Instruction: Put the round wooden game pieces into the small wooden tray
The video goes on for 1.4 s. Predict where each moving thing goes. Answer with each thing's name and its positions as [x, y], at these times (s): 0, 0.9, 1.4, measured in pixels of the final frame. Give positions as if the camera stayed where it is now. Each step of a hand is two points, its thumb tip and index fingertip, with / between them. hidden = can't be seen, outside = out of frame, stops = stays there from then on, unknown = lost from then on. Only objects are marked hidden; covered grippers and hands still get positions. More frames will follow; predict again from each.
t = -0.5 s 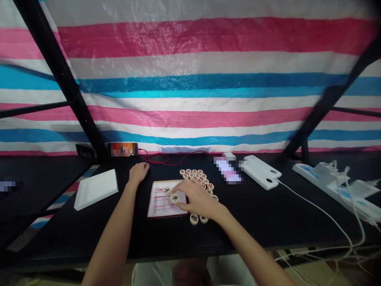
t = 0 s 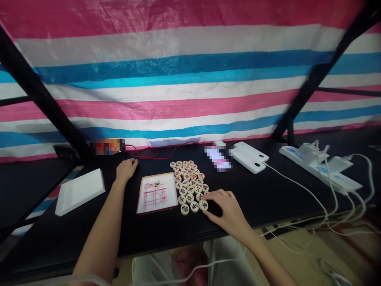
right hand: [206, 209]/[203, 202] [203, 211]/[200, 207] [156, 190]/[154, 184]

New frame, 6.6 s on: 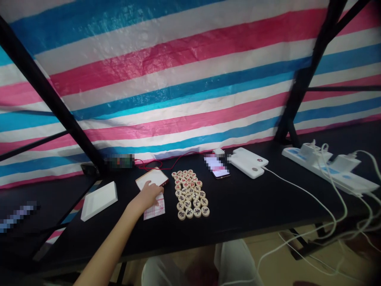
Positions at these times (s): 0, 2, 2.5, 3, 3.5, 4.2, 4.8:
left hand: [156, 204]/[162, 196] [144, 189]/[144, 189] [140, 187]/[141, 189] [135, 175]/[137, 178] [137, 176]/[138, 180] [138, 179]/[137, 183] [134, 177]/[134, 181]

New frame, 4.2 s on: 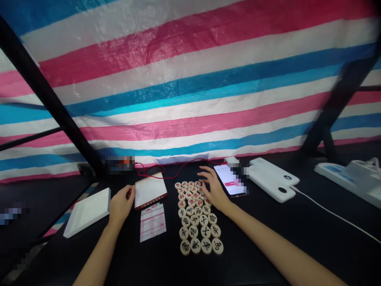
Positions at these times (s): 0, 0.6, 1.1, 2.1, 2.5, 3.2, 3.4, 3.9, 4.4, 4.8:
right hand: [204, 182]/[198, 175] [203, 182]/[196, 177] [202, 184]/[196, 180] stops

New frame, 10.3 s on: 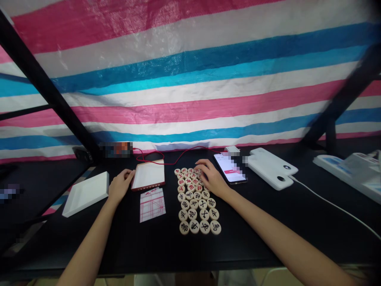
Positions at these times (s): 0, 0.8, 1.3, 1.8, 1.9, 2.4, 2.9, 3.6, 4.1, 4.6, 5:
folded paper chessboard with red grid: [152, 204] [153, 203] [146, 218] [138, 221] [136, 222] [149, 172] [147, 173] [145, 175] [146, 177] [150, 178] [150, 179]
left hand: [134, 171]/[134, 175] [147, 200]/[146, 190] [146, 262]/[148, 236] unknown
right hand: [203, 173]/[194, 170] [203, 174]/[195, 171] [204, 174]/[196, 173] [155, 220]/[150, 212] [145, 212]/[143, 202] [150, 168]/[149, 171] [152, 174]/[152, 173] [152, 173]/[149, 173] [153, 178]/[148, 176] [157, 186]/[149, 170] [156, 181]/[150, 171]

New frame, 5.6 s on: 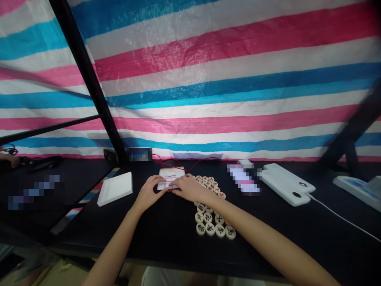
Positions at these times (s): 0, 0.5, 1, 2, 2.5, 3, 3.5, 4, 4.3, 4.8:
left hand: [165, 188]/[166, 182] [158, 172]/[158, 171] [161, 174]/[161, 171] [154, 169]/[156, 173] [155, 170]/[157, 174] stops
right hand: [173, 191]/[170, 187] [196, 217]/[188, 220] [204, 218]/[196, 223] [202, 200]/[191, 202] [201, 204]/[191, 205] [202, 204]/[193, 207] [200, 205]/[191, 209] [199, 206]/[191, 210] [197, 208]/[191, 212] [199, 233]/[193, 223]

